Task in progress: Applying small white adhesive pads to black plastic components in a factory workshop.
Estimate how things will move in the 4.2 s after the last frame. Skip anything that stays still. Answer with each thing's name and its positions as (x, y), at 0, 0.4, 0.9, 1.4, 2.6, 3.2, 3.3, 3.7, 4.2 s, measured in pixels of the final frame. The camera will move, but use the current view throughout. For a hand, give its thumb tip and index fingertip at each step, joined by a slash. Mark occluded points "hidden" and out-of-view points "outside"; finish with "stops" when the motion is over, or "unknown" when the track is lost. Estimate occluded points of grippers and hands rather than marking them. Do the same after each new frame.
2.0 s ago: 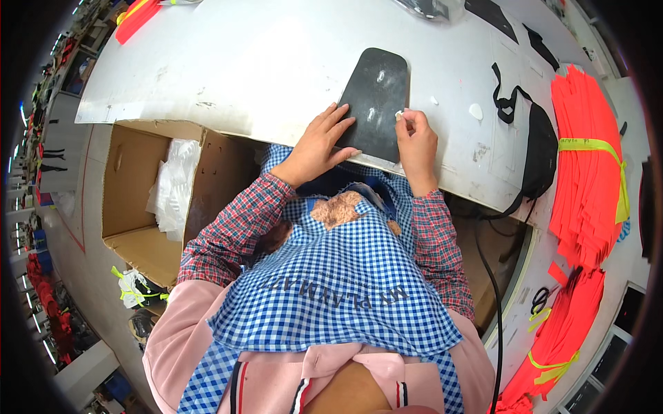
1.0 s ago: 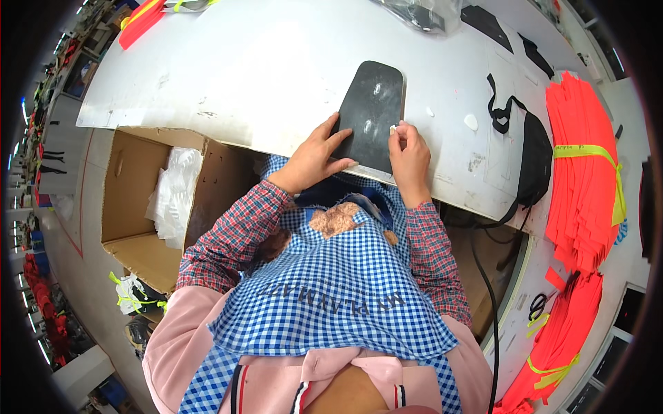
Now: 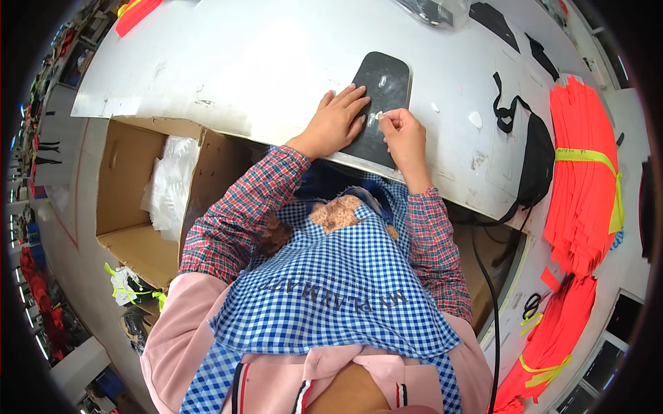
small white chalk piece: (380, 115) (374, 117) (374, 115) (386, 76) (369, 120) (386, 110) (380, 107) (381, 102) (366, 109)
right hand: (382, 117)/(385, 120) (378, 117)/(382, 120) (376, 114)/(380, 117) (386, 75)/(392, 79) (373, 121)/(376, 125) (385, 111)/(391, 116) (383, 110)/(389, 114) (382, 108)/(389, 108) (369, 112)/(373, 112)

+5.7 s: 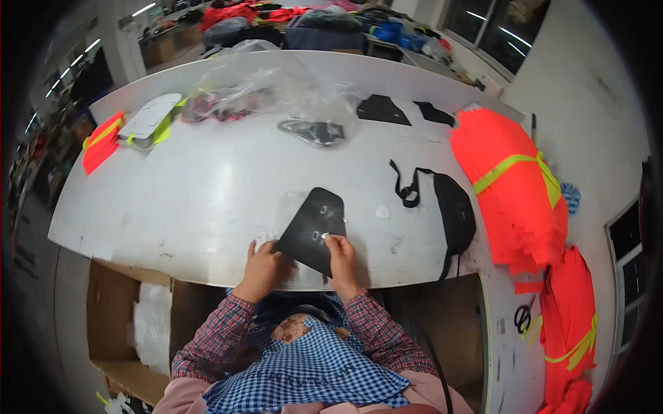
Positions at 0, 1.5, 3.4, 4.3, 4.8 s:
black plastic template with two slots: (315, 230) (316, 232) (307, 240) stops
small white chalk piece: (325, 236) (333, 237) (323, 245) (322, 249) (319, 250)
translucent plastic sheet: (290, 210) (289, 219) (285, 217) (102, 238) (152, 314)
left hand: (293, 268)/(287, 256) (291, 254)/(293, 253) (303, 269)/(304, 250) (87, 269)/(92, 266) (124, 324)/(123, 325)
right hand: (328, 237)/(325, 239) (336, 238)/(331, 237) (327, 245)/(322, 244) (325, 249)/(321, 249) (323, 251)/(320, 250)

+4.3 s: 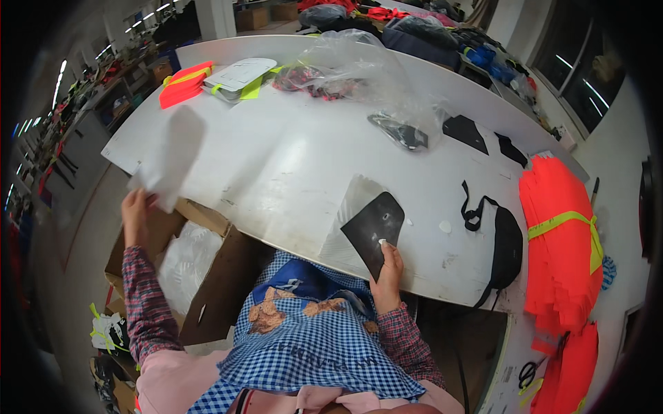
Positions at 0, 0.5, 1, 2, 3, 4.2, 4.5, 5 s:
small white chalk piece: (382, 242) (380, 243) (379, 242) (384, 242) (389, 233) (371, 234) (370, 234) (381, 231)
translucent plastic sheet: (168, 166) (188, 252) (193, 253) hidden hidden hidden hidden hidden
left hand: (142, 188)/(148, 187) (155, 251)/(154, 252) (192, 279)/(190, 279) (343, 251)/(346, 227) (339, 245)/(347, 235) (344, 253)/(349, 235) (345, 263)/(347, 239) (342, 264)/(346, 240)
right hand: (386, 243)/(381, 242) (384, 244)/(381, 243) (382, 245)/(379, 244) (387, 243)/(381, 241) (391, 236)/(388, 235) (373, 235)/(377, 236) (372, 236)/(376, 237) (383, 234)/(386, 235)

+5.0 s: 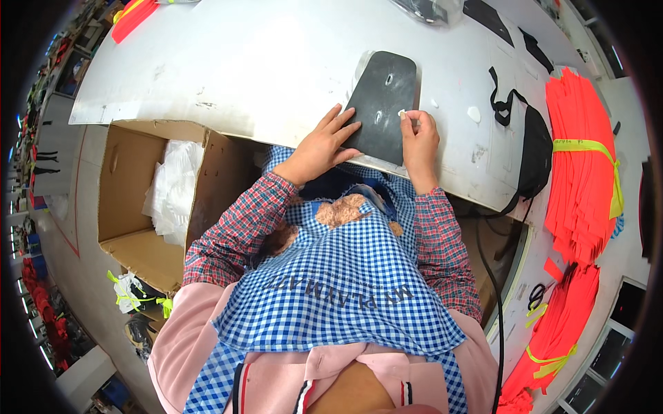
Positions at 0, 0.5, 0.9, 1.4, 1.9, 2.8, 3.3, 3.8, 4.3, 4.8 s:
small white chalk piece: (401, 113) (399, 110) (399, 114) (397, 110) (395, 114) (378, 112) (377, 112) (383, 102) (389, 90) (390, 83)
right hand: (404, 116)/(406, 118) (402, 113)/(405, 116) (403, 116)/(406, 117) (400, 114)/(403, 115) (398, 117)/(402, 116) (381, 113)/(384, 117) (378, 112)/(384, 114) (385, 101)/(385, 104) (390, 90)/(392, 91) (390, 81)/(394, 82)

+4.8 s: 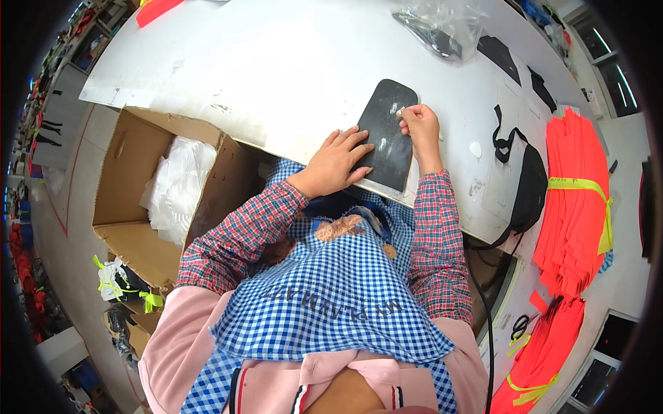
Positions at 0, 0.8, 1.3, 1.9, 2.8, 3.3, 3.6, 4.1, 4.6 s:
black plastic template with two slots: (387, 132) (387, 132) (387, 132) (387, 132) (387, 132) (391, 131) (430, 128) (435, 142) (433, 141)
small white chalk piece: (400, 112) (402, 103) (397, 105) (395, 105) (408, 128) (396, 135) (440, 133) (448, 147) (446, 146)
right hand: (400, 111)/(404, 112) (403, 103)/(400, 101) (399, 104)/(400, 104) (397, 105)/(398, 106) (410, 130)/(410, 129) (398, 135)/(398, 134) (442, 134)/(439, 132) (451, 149)/(448, 145) (449, 148)/(445, 144)

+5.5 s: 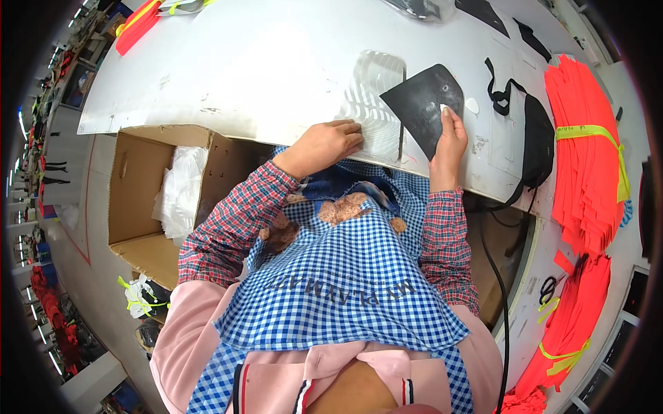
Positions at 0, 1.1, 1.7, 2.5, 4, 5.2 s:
black plastic template with two slots: (426, 107) (405, 97) (383, 106) (388, 107) (382, 102) (371, 105)
small white chalk piece: (443, 108) (417, 103) (401, 106) (404, 105) (398, 99) (396, 102)
translucent plastic sheet: (372, 108) (371, 105) (194, 103) (190, 192) hidden hidden
left hand: (357, 149)/(359, 138) (352, 125)/(356, 122) (141, 107)/(142, 105) (220, 213)/(220, 210) (344, 138)/(337, 110) (345, 151)/(344, 126)
right hand: (446, 110)/(442, 106) (421, 105)/(413, 101) (404, 109)/(398, 105) (408, 107)/(402, 104) (402, 102)/(399, 99) (399, 104)/(400, 102)

